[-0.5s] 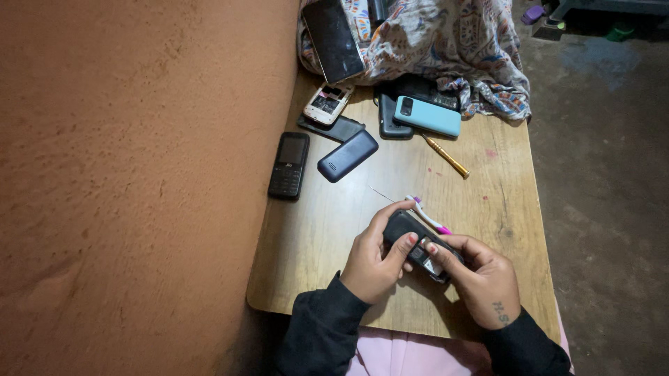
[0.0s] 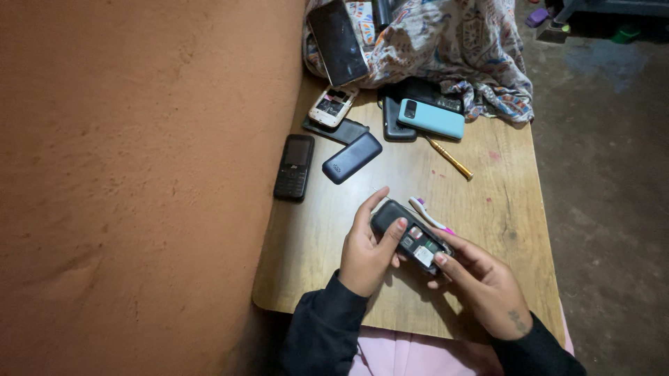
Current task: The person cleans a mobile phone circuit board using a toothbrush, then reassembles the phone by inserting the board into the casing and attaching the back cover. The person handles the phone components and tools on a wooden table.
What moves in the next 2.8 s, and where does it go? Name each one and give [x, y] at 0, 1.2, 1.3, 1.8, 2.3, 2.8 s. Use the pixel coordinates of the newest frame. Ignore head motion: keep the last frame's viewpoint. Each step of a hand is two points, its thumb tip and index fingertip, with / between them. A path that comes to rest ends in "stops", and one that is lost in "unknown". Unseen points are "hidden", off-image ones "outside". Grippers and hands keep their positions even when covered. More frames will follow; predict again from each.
left hand: [403, 221]/[388, 190] [418, 239]/[412, 210] [421, 243]/[413, 211] [404, 228]/[394, 193] [402, 227]/[399, 189] [399, 226]/[400, 205]
right hand: [442, 259]/[431, 235] [425, 260]/[413, 253] [428, 258]/[416, 258] [435, 269]/[437, 241] [436, 274]/[442, 252] [420, 279]/[429, 252]

